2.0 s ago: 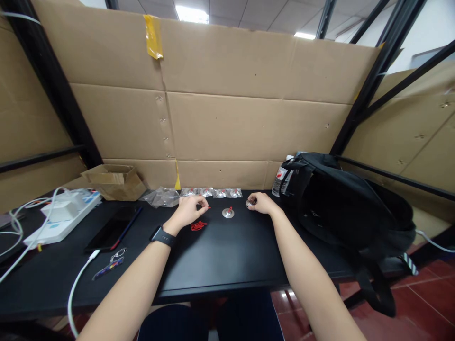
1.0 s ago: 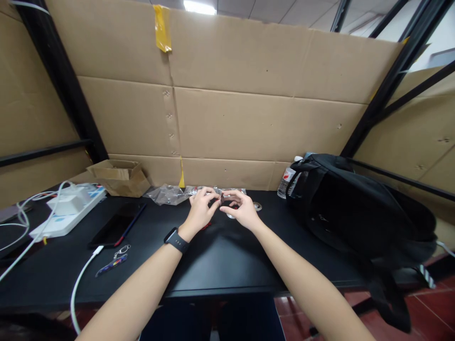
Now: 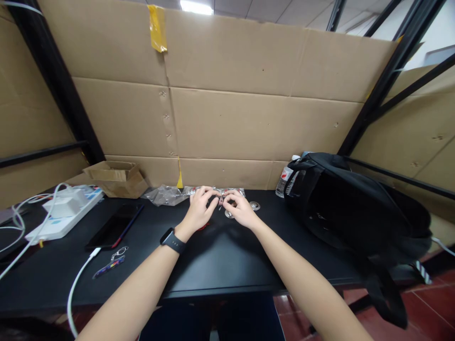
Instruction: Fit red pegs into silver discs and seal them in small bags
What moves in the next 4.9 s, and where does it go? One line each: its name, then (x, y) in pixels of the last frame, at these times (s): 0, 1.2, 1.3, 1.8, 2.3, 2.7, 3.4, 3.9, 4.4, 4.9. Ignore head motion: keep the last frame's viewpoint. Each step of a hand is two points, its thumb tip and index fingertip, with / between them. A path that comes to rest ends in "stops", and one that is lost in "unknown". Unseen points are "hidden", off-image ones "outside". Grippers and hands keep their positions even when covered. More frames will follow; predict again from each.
silver disc with red peg: (228, 214) (229, 214) (229, 214) (227, 211) (223, 202) (222, 202) (225, 202) (232, 196) (244, 194) (243, 207)
silver disc: (220, 201) (216, 214) (217, 214) (219, 210) (219, 201) (220, 202) (225, 202) (232, 195) (244, 194) (243, 207)
red peg: (220, 200) (216, 210) (217, 210) (218, 208) (216, 200) (218, 202) (219, 202) (227, 194) hidden hidden
left hand: (218, 199)/(221, 198) (219, 210)/(219, 211) (218, 209)/(219, 211) (216, 208)/(217, 210) (217, 202)/(217, 203) (219, 202)/(219, 203) (200, 201)/(198, 193) (178, 191)/(177, 194) (222, 217)/(223, 219) (226, 229)/(231, 226)
right hand: (223, 203)/(224, 207) (230, 213)/(230, 211) (233, 214)/(232, 213) (232, 209)/(231, 212) (226, 200)/(226, 203) (223, 201)/(226, 204) (226, 202)/(224, 195) (231, 199)/(232, 191) (238, 200)/(236, 189) (239, 219)/(238, 210)

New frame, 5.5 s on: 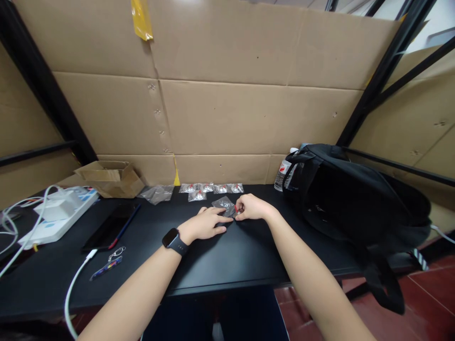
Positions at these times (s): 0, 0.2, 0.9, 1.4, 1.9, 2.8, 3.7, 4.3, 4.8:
left hand: (225, 229)/(234, 222) (225, 229)/(234, 222) (223, 229)/(234, 222) (223, 229)/(233, 223) (214, 214)/(220, 207) (220, 209)/(220, 211) (219, 207)/(220, 209) (215, 205)/(216, 206) (216, 203)/(217, 204)
right hand: (238, 220)/(239, 214) (237, 220)/(237, 214) (235, 216)/(234, 209) (228, 206)/(230, 199) (238, 201)/(232, 202) (234, 208)/(233, 206) (235, 208)/(227, 207) (228, 202)/(225, 203) (227, 200)/(226, 197)

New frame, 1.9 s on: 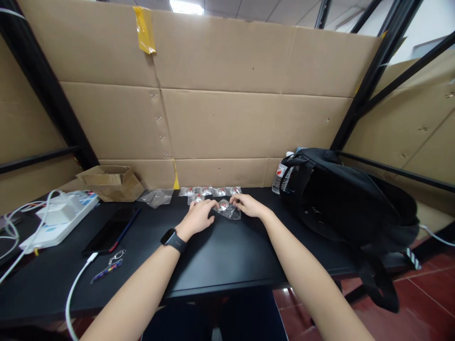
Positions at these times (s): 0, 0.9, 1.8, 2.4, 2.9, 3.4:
left hand: (212, 217)/(219, 210) (218, 212)/(218, 214) (217, 210)/(218, 212) (213, 208)/(215, 209) (214, 206)/(215, 207) (210, 209)/(211, 206)
right hand: (236, 204)/(231, 204) (232, 210)/(231, 209) (234, 210)/(226, 210) (227, 205)/(223, 206) (225, 202)/(224, 200) (226, 213)/(224, 202)

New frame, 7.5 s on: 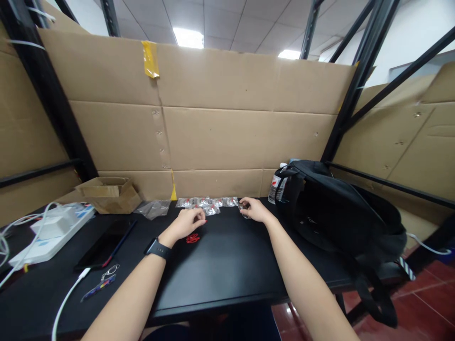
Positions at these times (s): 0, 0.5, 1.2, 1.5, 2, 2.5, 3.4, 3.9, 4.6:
silver disc: (244, 207) (207, 207) (205, 210) (207, 211) (210, 216) (214, 225) stops
red peg: (206, 220) (203, 209) (203, 211) (205, 210) (209, 213) (213, 224) (208, 228) stops
silver disc: hidden hidden hidden hidden hidden hidden (246, 212) (246, 213) (215, 210)
left hand: (206, 221)/(204, 223) (212, 214)/(213, 214) (212, 214)/(214, 214) (213, 212)/(213, 213) (214, 212)/(215, 213) (215, 224)/(216, 222) (197, 226)/(198, 227) (195, 225)/(196, 227) (208, 212)/(210, 212)
right hand: (241, 212)/(239, 205) (214, 219)/(216, 209) (213, 217)/(216, 214) (215, 211)/(214, 214) (220, 216)/(219, 220) (222, 218)/(220, 220) (247, 218)/(244, 212) (247, 216)/(244, 211) (213, 217)/(213, 207)

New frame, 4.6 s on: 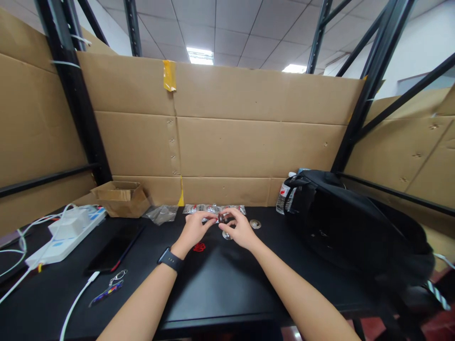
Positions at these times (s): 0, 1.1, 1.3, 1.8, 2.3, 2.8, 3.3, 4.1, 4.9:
silver disc: (227, 235) (227, 235) (227, 235) (227, 235) (227, 235) (227, 235) (227, 235) (225, 242) (225, 225)
red peg: (226, 237) (226, 237) (226, 237) (226, 237) (226, 237) (226, 237) (226, 237) (226, 238) (223, 224)
silver disc: (223, 218) (221, 218) (221, 219) (223, 228) (226, 231) (226, 236) (228, 234) (228, 236) (224, 224)
red peg: (216, 219) (221, 219) (221, 219) (223, 225) hidden hidden hidden hidden (226, 224)
left hand: (216, 220)/(218, 220) (218, 219)/(219, 219) (219, 220)/(220, 220) (223, 230)/(224, 220) (206, 224)/(206, 221) (180, 222)/(177, 222) (208, 218)/(210, 210) (219, 236)/(220, 239) (220, 223)/(220, 224)
right hand: (221, 226)/(221, 215) (222, 220)/(224, 221) (223, 220)/(224, 223) (225, 223)/(225, 225) (222, 233)/(222, 235) (227, 231)/(225, 224) (230, 234)/(228, 228) (232, 235)/(230, 236) (225, 221)/(227, 221)

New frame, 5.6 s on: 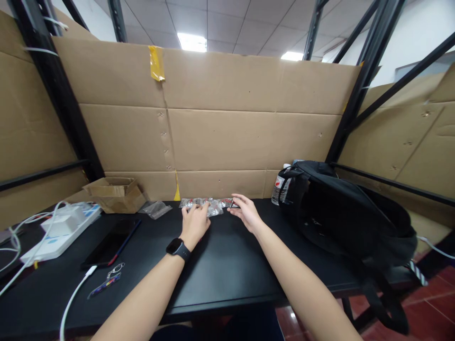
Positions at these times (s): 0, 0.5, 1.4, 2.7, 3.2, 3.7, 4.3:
silver disc: (232, 203) (235, 202) (233, 205) (238, 222) (235, 220) (229, 222) hidden
silver disc: (232, 203) (233, 202) (232, 205) (237, 223) (235, 223) (230, 224) hidden
small clear plastic bag: (214, 209) (213, 209) (212, 208) (223, 224) stops
left hand: (206, 218)/(211, 206) (200, 218)/(205, 206) (200, 213)/(204, 202) (216, 242)/(225, 238) stops
right hand: (233, 198)/(233, 195) (235, 198)/(234, 195) (233, 200)/(231, 197) (238, 235)/(230, 225) (233, 235)/(231, 226) (230, 233)/(227, 225) (224, 224)/(224, 214)

